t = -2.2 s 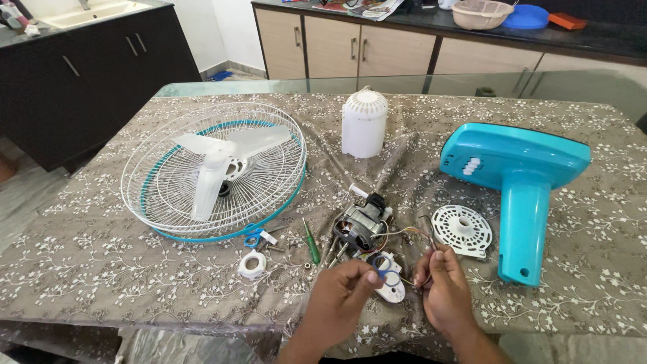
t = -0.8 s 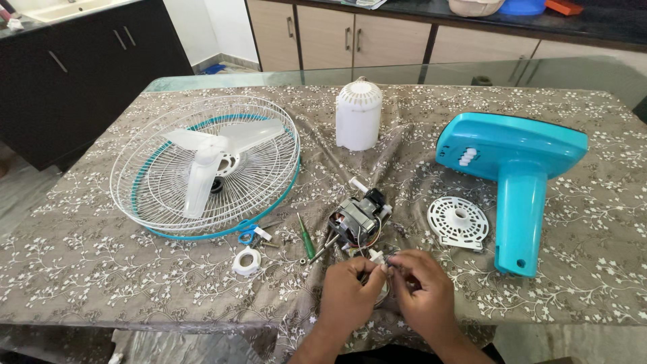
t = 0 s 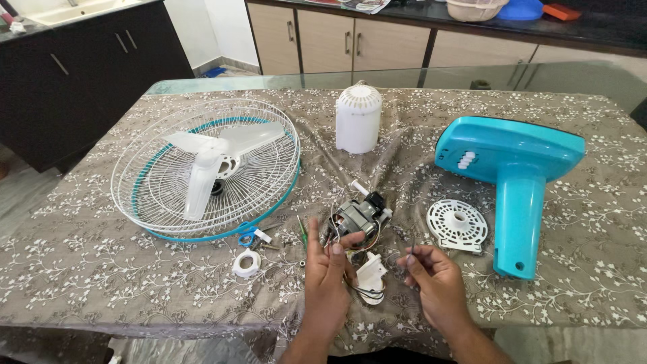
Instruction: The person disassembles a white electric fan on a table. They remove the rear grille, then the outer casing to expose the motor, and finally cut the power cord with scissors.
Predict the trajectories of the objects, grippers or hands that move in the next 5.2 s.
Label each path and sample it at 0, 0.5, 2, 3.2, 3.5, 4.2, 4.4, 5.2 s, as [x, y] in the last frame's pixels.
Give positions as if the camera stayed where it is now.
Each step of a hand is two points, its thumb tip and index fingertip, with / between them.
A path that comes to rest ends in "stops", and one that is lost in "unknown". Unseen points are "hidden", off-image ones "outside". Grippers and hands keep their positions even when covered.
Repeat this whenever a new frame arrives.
small dark blue-handled scissors: [411, 253] [399, 252] [415, 265] [419, 258] [406, 288] [405, 283] [403, 289] [401, 289]
white plastic motor bracket with wires: [370, 277] [369, 279] [385, 284] [381, 282] [377, 281] [377, 279] [380, 280] [381, 283]
left hand: [338, 245]/[318, 221] [323, 240]/[317, 221] [378, 259]/[383, 256] [375, 261]/[386, 277] [370, 264]/[379, 274] [372, 261]/[367, 259] [380, 265]/[381, 265] [389, 272]/[391, 272]
right hand: [410, 259]/[407, 253] [404, 265]/[402, 250] [407, 271]/[398, 267] [414, 259]/[409, 269] [400, 304]/[421, 298] [401, 295]/[418, 305] [394, 308]/[414, 302] [392, 310]/[418, 304]

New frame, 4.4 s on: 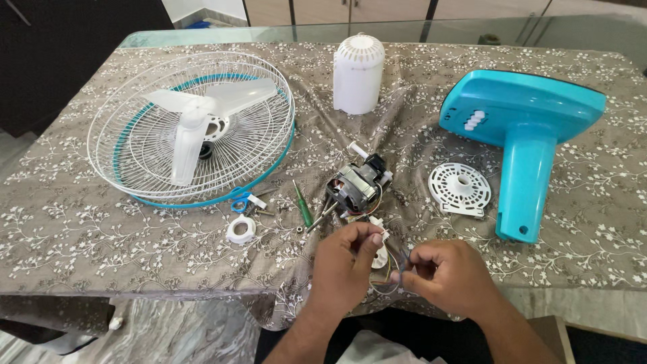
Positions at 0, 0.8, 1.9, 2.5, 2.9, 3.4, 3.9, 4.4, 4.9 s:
left hand: [379, 235]/[381, 235] [389, 242]/[391, 242] [392, 250]/[393, 242] stops
right hand: [394, 280]/[414, 273] [391, 281]/[419, 274] [408, 283]/[431, 276] [411, 283]/[432, 273] [410, 281]/[428, 274] [408, 284]/[427, 276] [410, 282]/[429, 275] [413, 281]/[431, 272] [407, 281]/[430, 273]

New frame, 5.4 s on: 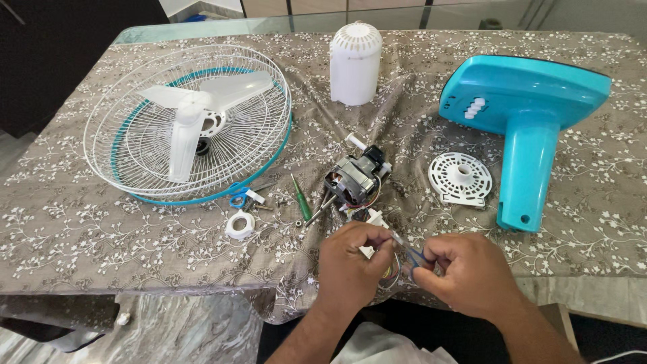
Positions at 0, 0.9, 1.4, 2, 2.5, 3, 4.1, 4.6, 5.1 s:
small dark blue-handled scissors: [412, 254] [419, 257] [416, 259] [415, 256] [413, 258] [412, 259] [403, 232] [397, 224] [396, 228]
left hand: [390, 243]/[389, 236] [395, 250]/[397, 247] [393, 248]/[392, 243] [389, 244]/[388, 237] [389, 246]/[386, 241] [391, 248]/[390, 242] [385, 221]/[385, 217] [383, 213]/[381, 208] [381, 218]/[380, 214]
right hand: [410, 272]/[432, 265] [423, 274]/[443, 264] [412, 276]/[434, 272] [415, 275]/[436, 267] [409, 276]/[434, 275] [404, 279]/[433, 276] [400, 249]/[426, 247] [392, 236]/[417, 235] [392, 243]/[411, 235]

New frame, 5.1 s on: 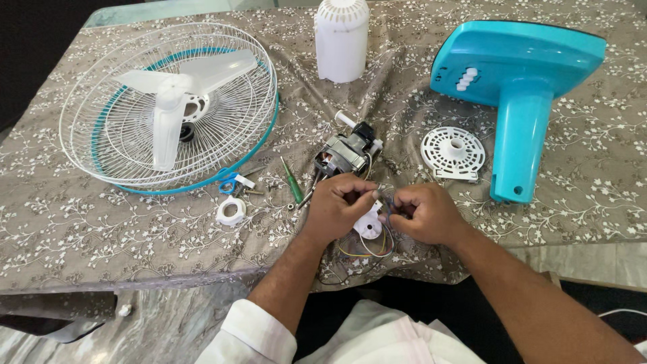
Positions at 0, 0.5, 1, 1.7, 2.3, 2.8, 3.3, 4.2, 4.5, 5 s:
right hand: [386, 221]/[404, 212] [390, 224]/[405, 215] [396, 223]/[412, 213] [401, 228]/[422, 220] [395, 226]/[419, 226] [392, 228]/[408, 225] [382, 227]/[412, 223] [393, 222]/[413, 216] [392, 222]/[417, 216] [390, 223]/[407, 214]

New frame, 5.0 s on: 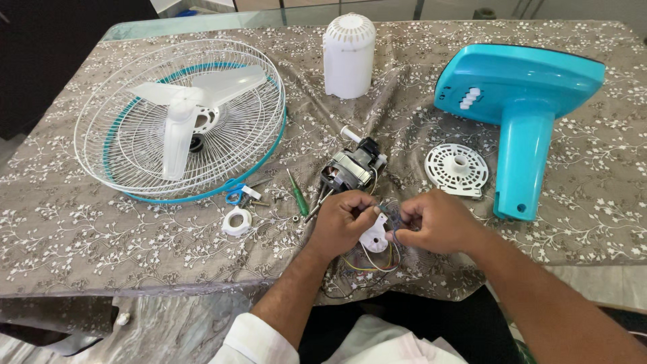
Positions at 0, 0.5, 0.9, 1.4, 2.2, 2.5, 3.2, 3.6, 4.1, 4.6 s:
small dark blue-handled scissors: [392, 221] [394, 221] [393, 223] [398, 222] [390, 222] [389, 218] [390, 222] [391, 220] [395, 215] [383, 211]
left hand: [377, 211]/[374, 211] [377, 210]/[374, 210] [378, 211]/[375, 209] [377, 211]/[375, 211] [369, 205]/[368, 206] [371, 207]/[370, 203] [373, 209]/[375, 206] [370, 205]/[371, 204] [370, 202]/[367, 199] [394, 232]/[372, 195]
right hand: [395, 239]/[412, 230] [394, 238]/[419, 237] [391, 241]/[415, 242] [394, 241]/[428, 239] [386, 236]/[412, 247] [386, 234]/[407, 247] [384, 234]/[411, 245] [387, 233]/[409, 248] [390, 225]/[397, 237] [378, 225]/[389, 223]

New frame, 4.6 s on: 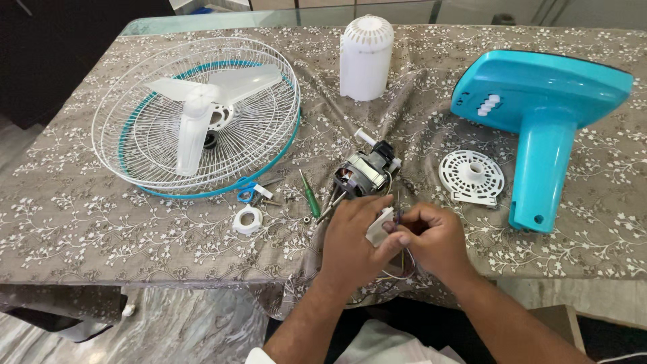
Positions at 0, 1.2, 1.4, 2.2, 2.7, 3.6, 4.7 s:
small dark blue-handled scissors: [397, 214] [205, 216] [214, 223] stops
bright blue-handled scissors: [250, 189] [250, 189] [250, 189] [250, 195] [261, 173] [434, 197] [435, 194]
white plastic motor bracket with wires: [380, 229] [370, 236] [370, 237] [370, 239] [373, 244] [383, 236] [383, 236]
left hand: [407, 236]/[386, 198] [226, 214]/[201, 203] [228, 210]/[210, 196] [247, 211]/[243, 203] [258, 191]/[255, 188] [356, 224]/[349, 215] [350, 210]/[354, 213]
right hand: [389, 228]/[400, 227] [362, 264]/[358, 244] [362, 264]/[358, 244] [362, 263]/[358, 246] [363, 262]/[358, 238] [445, 198]/[437, 191] [432, 203]/[435, 185]

